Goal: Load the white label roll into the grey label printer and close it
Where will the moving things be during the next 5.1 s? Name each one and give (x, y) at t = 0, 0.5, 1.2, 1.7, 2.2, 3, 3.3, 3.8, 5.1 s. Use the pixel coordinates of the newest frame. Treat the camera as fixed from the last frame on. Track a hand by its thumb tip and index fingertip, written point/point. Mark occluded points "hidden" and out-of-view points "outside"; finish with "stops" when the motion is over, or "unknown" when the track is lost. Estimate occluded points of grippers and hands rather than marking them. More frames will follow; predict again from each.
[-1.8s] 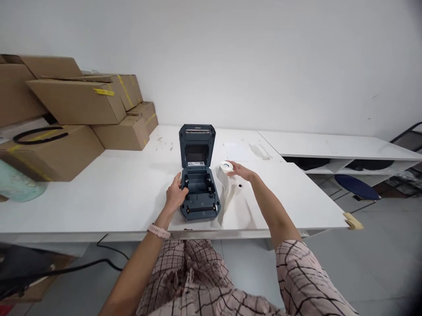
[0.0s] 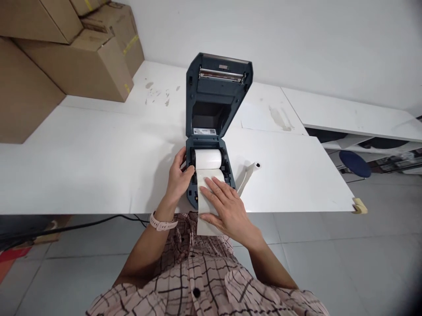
grey label printer: (208, 154) (208, 154) (208, 154) (209, 153) (212, 158) (210, 169) (210, 170) stops
left hand: (192, 164)/(187, 146) (193, 163)/(187, 149) (199, 179)/(186, 159) (204, 201)/(184, 175) (196, 202)/(179, 175) (199, 186)/(191, 167) (198, 207)/(184, 190) (219, 233)/(213, 235) (195, 200)/(183, 173)
right hand: (199, 216)/(201, 185) (199, 217)/(199, 185) (197, 219)/(198, 187) (262, 104)/(257, 86) unknown

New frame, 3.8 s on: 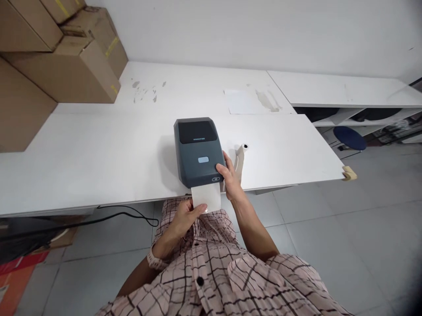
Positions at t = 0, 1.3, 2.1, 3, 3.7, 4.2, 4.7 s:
grey label printer: (199, 153) (200, 152) (196, 137) (198, 141) (197, 141) stops
large wide white label roll: (196, 145) (196, 145) (196, 145) (214, 133) (226, 134) stops
small narrow white label roll: (243, 150) (243, 150) (243, 150) (243, 150) (243, 150) (212, 135) (193, 150)
left hand: (211, 206)/(208, 211) (186, 179)/(174, 157) (184, 153)/(173, 133) stops
right hand: (216, 162)/(220, 149) (232, 154)/(222, 144) (199, 90)/(211, 58) (213, 147)/(199, 108) (244, 143)/(241, 122) (212, 144)/(200, 132) (200, 165)/(190, 161)

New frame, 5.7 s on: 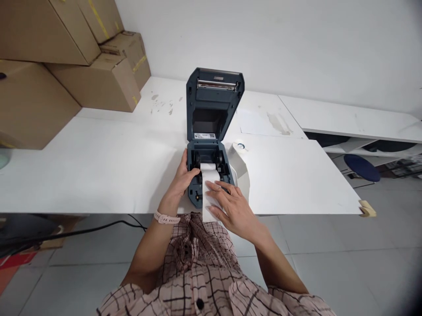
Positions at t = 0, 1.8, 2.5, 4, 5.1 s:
grey label printer: (209, 154) (211, 170) (210, 172) (210, 155) (208, 157)
small narrow white label roll: (208, 168) hidden hidden (207, 166) (255, 165)
left hand: (199, 167)/(189, 145) (206, 183)/(193, 164) (217, 212)/(207, 225) (194, 170)/(188, 147) (192, 168)/(187, 149)
right hand: (209, 207)/(204, 198) (228, 181)/(229, 164) (224, 180)/(234, 157) unknown

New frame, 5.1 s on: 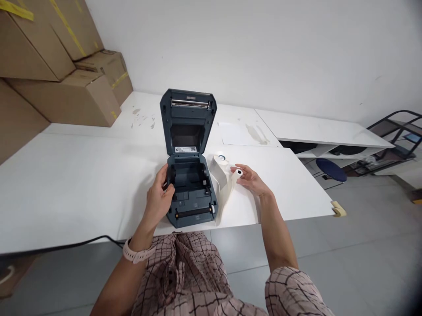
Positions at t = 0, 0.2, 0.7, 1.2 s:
large wide white label roll: (220, 165) (220, 165) (224, 153) (188, 178)
right hand: (237, 180)/(236, 168) (239, 169)/(237, 152) (215, 153)/(210, 143) (182, 189)/(176, 171)

